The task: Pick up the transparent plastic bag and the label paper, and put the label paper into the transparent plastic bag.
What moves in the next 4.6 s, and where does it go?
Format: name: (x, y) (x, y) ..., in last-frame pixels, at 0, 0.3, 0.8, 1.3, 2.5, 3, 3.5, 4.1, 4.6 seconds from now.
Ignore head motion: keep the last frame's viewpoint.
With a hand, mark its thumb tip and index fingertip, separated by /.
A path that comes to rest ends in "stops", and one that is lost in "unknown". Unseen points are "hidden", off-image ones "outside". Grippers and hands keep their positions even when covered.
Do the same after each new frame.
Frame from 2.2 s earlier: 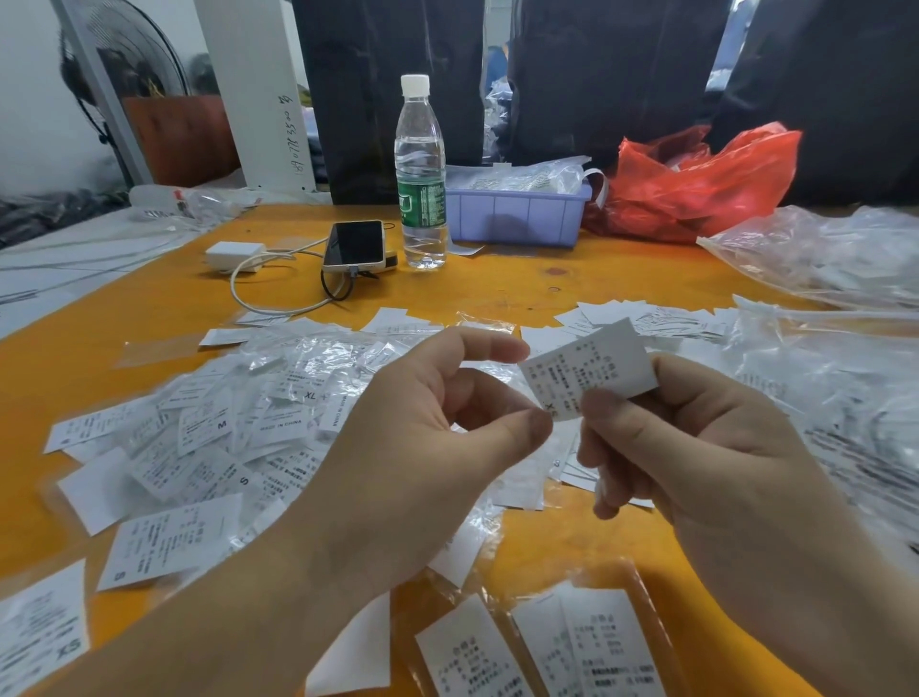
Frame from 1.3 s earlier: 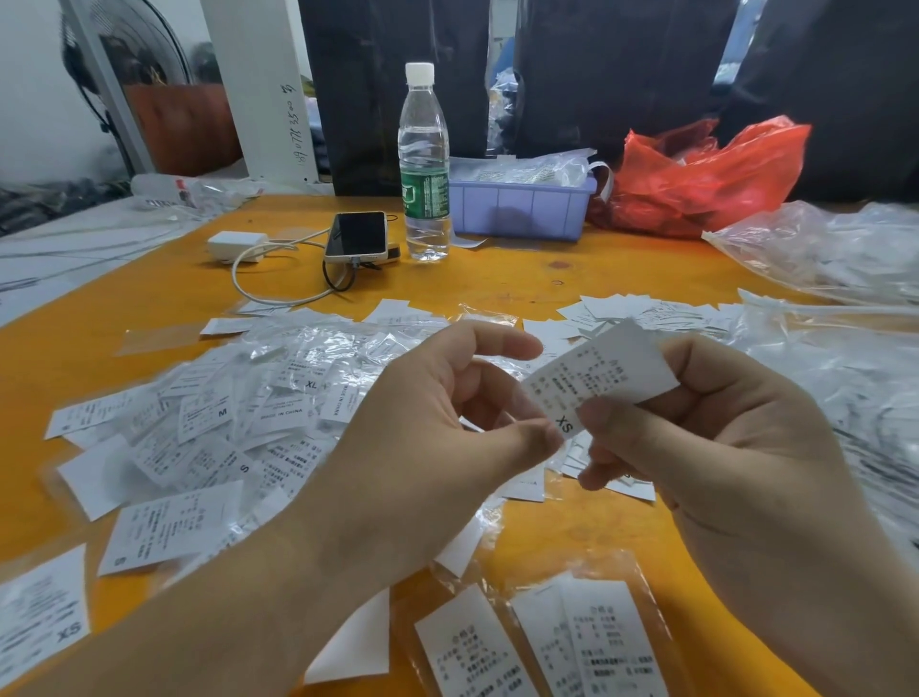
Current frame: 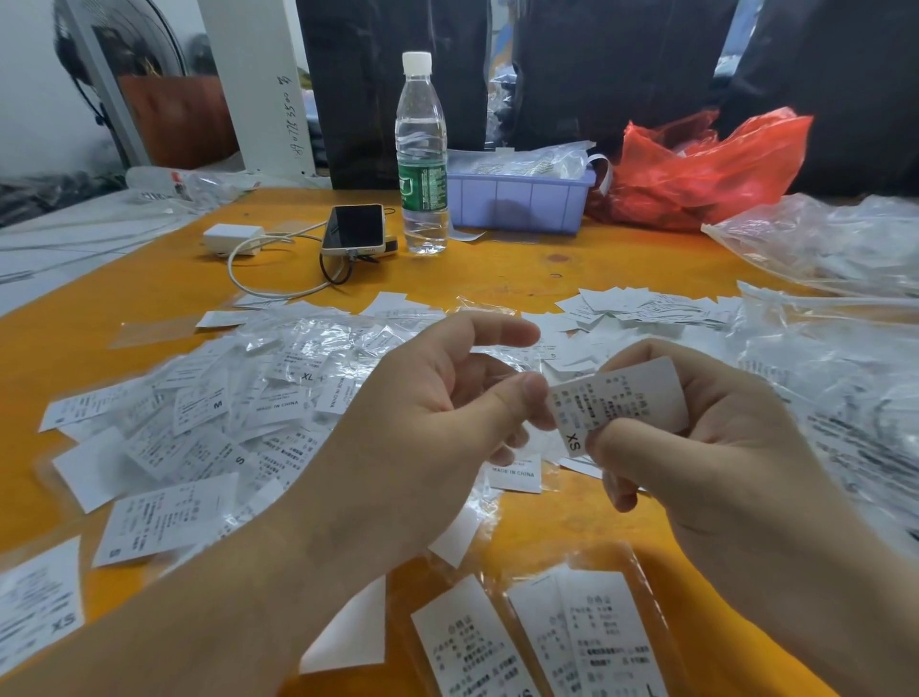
white printed XS label: (617, 405) (611, 416) (600, 408) (609, 400) (613, 415) (608, 412) (584, 367) (567, 376) (541, 360)
small transparent plastic bag: (537, 407) (541, 420) (520, 409) (516, 401) (519, 413) (531, 431) (535, 433) (538, 443) (550, 459)
left hand: (545, 382)/(551, 334) (562, 406)/(570, 397) (566, 431)/(569, 384) (551, 408)/(547, 353) (579, 437)/(572, 399) (581, 456)/(579, 400) (550, 401)/(552, 391) (553, 385)/(555, 397) (541, 388)/(560, 378)
right hand: (594, 453)/(584, 429) (587, 459)/(574, 440) (566, 438)/(549, 419) (574, 433)/(567, 421) (572, 443)/(551, 420) (561, 434)/(550, 419) (562, 432)/(532, 410) (562, 437)/(521, 426) (579, 415)/(563, 427)

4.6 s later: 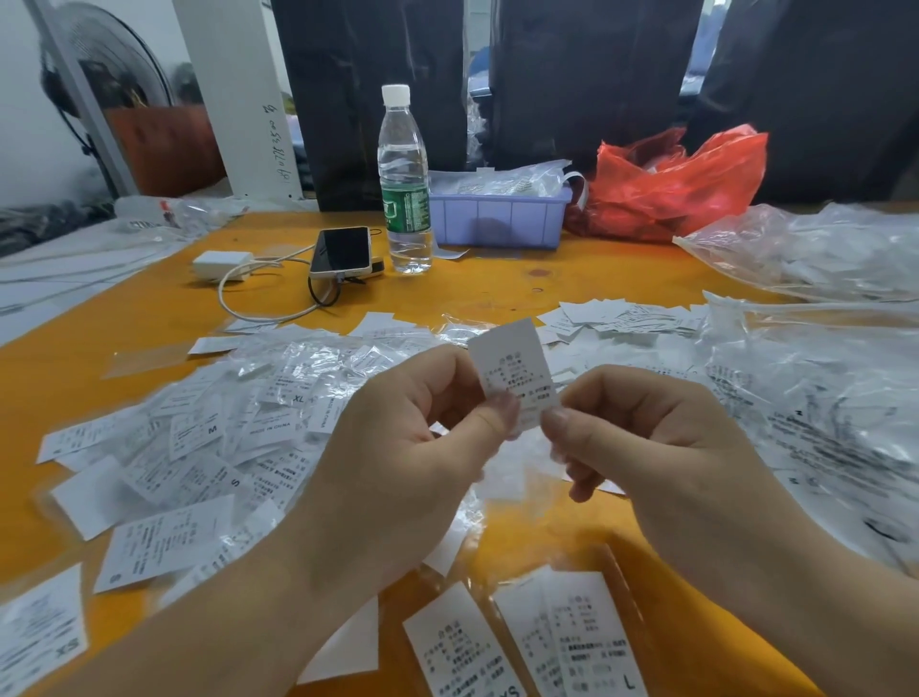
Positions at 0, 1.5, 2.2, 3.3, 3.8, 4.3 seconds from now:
white printed XS label: (514, 375) (513, 388) (512, 397) (563, 393) (561, 426) (562, 406)
small transparent plastic bag: (526, 467) (563, 465) (560, 470) (493, 404) (481, 409) (480, 398)
left hand: (515, 401)/(532, 391) (511, 389)/(511, 383) (542, 411)/(550, 412) (519, 423)/(518, 372) (524, 440)/(518, 371) (541, 444)/(527, 358)
right hand: (551, 425)/(538, 437) (578, 403)/(542, 394) (552, 413)/(534, 397) (542, 451)/(515, 449) (543, 443)/(527, 456) (536, 427)/(526, 433)

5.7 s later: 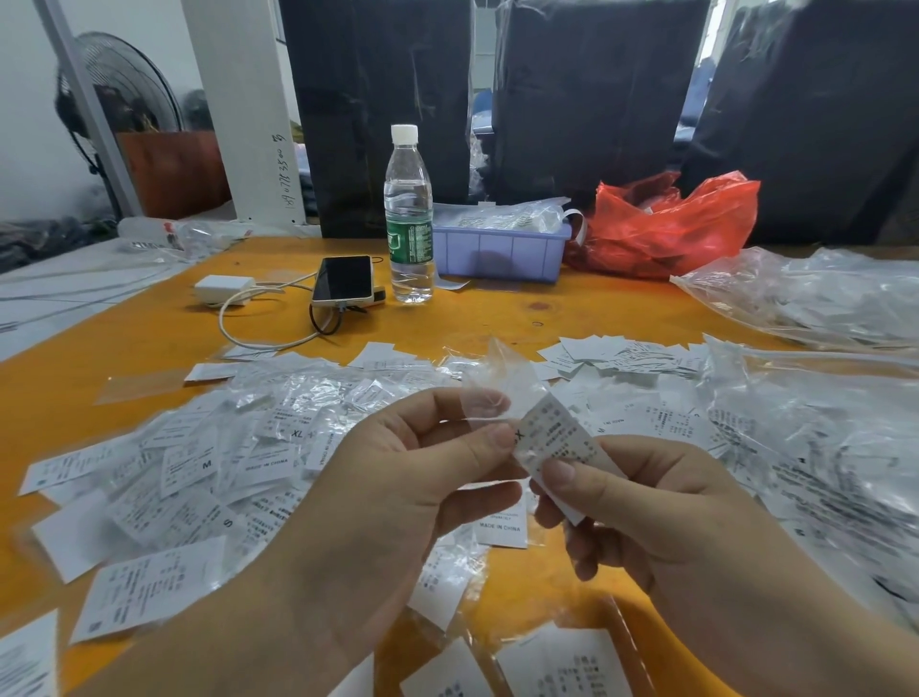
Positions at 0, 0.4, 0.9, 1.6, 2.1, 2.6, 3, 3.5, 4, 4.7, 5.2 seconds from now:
white printed XS label: (566, 456) (562, 458) (564, 467) (582, 482) (607, 460) (603, 467) (594, 483) (566, 476) (542, 467) (543, 467) (538, 475)
small transparent plastic bag: (505, 391) (507, 388) (510, 403) (503, 439) (517, 428) (517, 441) (499, 458) (498, 463) (492, 465) (501, 468) (499, 470)
left hand: (524, 454)/(529, 414) (544, 474)/(524, 405) (571, 491)/(536, 415) (556, 503)/(563, 480) (498, 423)/(501, 412) (519, 415)/(512, 423) (510, 410)/(509, 388) (524, 468)/(526, 444) (531, 476)/(524, 440) (541, 480)/(538, 472) (564, 495)/(538, 478)
right hand: (545, 484)/(516, 499) (545, 486)/(514, 501) (545, 496)/(522, 517) (549, 479)/(536, 493) (582, 457)/(567, 468) (578, 465)/(560, 481) (565, 484)/(550, 497) (561, 503)/(541, 484) (566, 479)/(544, 473) (566, 471)/(560, 484) (560, 484)/(555, 491)

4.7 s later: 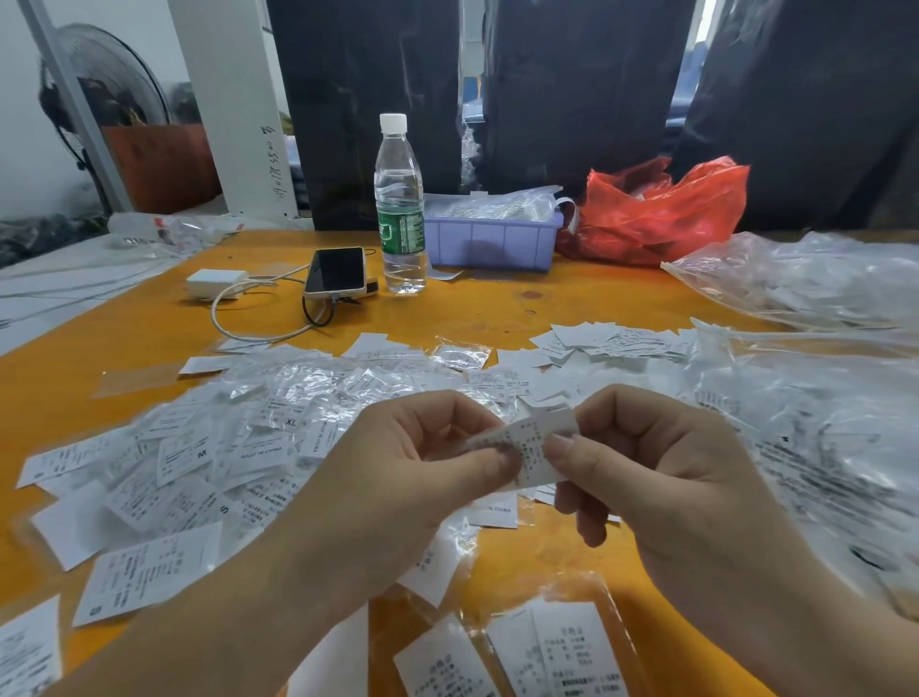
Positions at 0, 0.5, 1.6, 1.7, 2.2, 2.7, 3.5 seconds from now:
small transparent plastic bag: (488, 448) (486, 450) (469, 452) (468, 450) (470, 448) (471, 445) (472, 466)
left hand: (526, 459)/(524, 452) (547, 472)/(524, 458) (514, 495)/(502, 464) (513, 501)/(501, 468) (526, 494)/(516, 457) (571, 528)/(523, 436) (547, 529)/(556, 439)
right hand: (550, 449)/(546, 463) (544, 462)/(541, 470) (538, 456)/(536, 475) (542, 455)/(540, 475) (542, 460)/(526, 464) (545, 460)/(527, 467) (543, 451)/(526, 472)

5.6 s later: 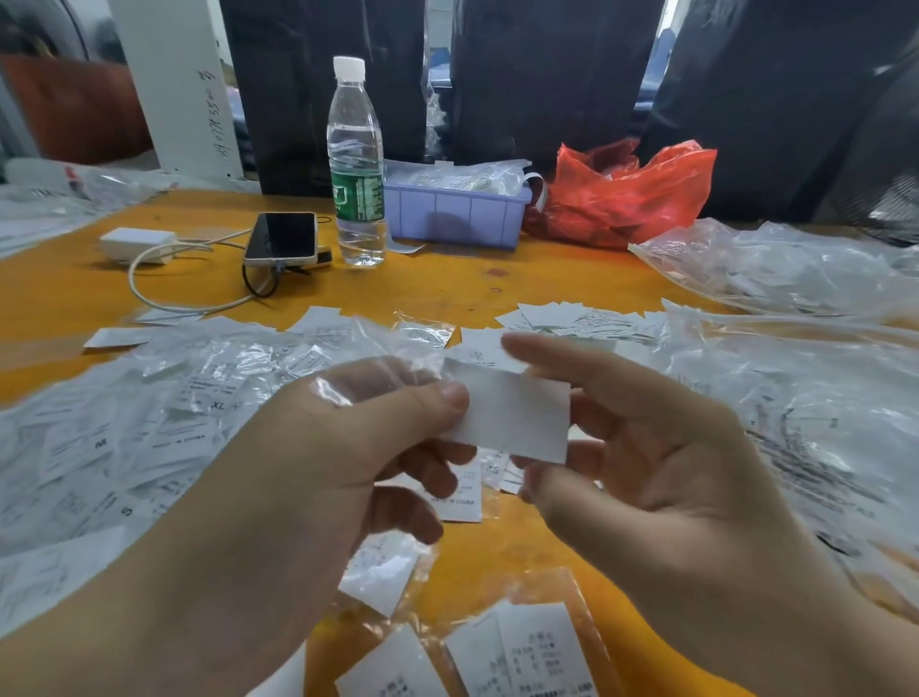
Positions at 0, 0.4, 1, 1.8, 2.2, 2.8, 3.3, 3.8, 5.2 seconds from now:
white printed XS label: (505, 411) (497, 407) (512, 426) (530, 474) (527, 476) (517, 472) (476, 528) (522, 487) (518, 464)
small transparent plastic bag: (385, 377) (386, 384) (396, 378) (410, 396) (422, 399) (431, 453) (416, 460) (440, 428) (432, 402)
left hand: (477, 428)/(463, 420) (484, 423)/(471, 428) (488, 400)/(483, 394) (527, 431)/(497, 449) (552, 509)/(500, 434) (484, 420)/(460, 367) (442, 365)/(418, 354) (506, 470)/(480, 377) (476, 426)/(455, 348)
right hand: (478, 473)/(418, 312) (517, 442)/(507, 462) (542, 456)/(540, 492) (531, 461)/(492, 481) (500, 475)/(470, 440) (503, 465)/(478, 437) (449, 522)/(451, 526) (495, 481)/(503, 500) (502, 458)/(488, 460)

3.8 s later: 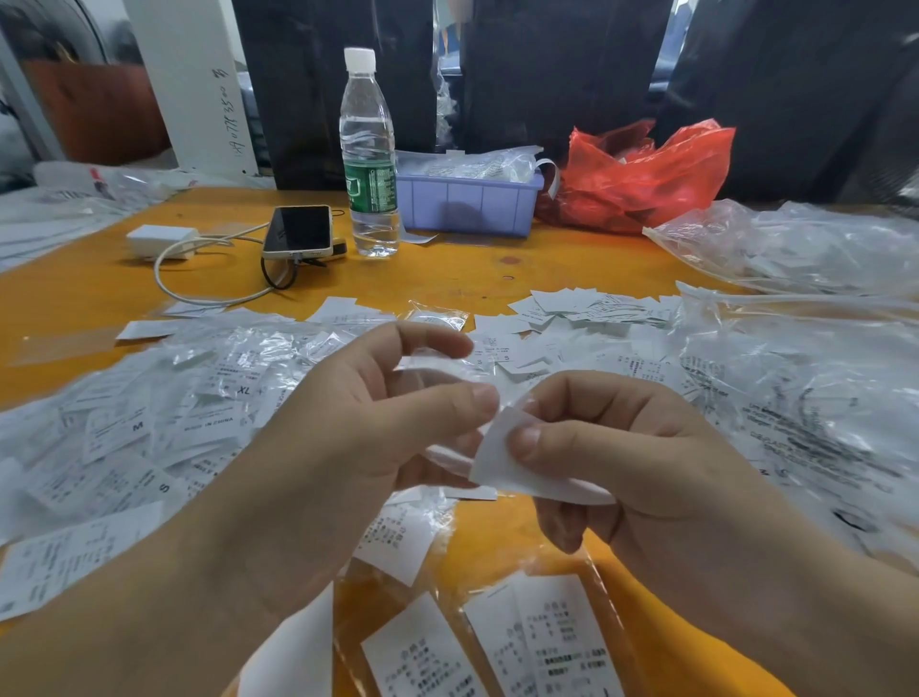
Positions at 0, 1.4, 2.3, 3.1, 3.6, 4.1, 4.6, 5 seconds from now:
white printed XS label: (537, 460) (533, 438) (513, 403) (462, 396) (455, 440) (472, 438) hidden hidden
small transparent plastic bag: (457, 405) (449, 379) (439, 365) (456, 381) (461, 441) (472, 435) hidden hidden
left hand: (521, 443)/(495, 356) (492, 399)/(470, 329) (528, 438)/(470, 325) (537, 436)/(502, 346) (507, 451)/(514, 424) (516, 429)/(499, 424) (407, 391)/(389, 337) (502, 456)/(482, 425)
right hand: (511, 454)/(519, 472) (517, 432)/(503, 435) (496, 442)/(510, 479) (518, 430)/(508, 432) (524, 421)/(520, 431) (533, 435)/(525, 408) (537, 424)/(532, 372) (541, 421)/(534, 379)

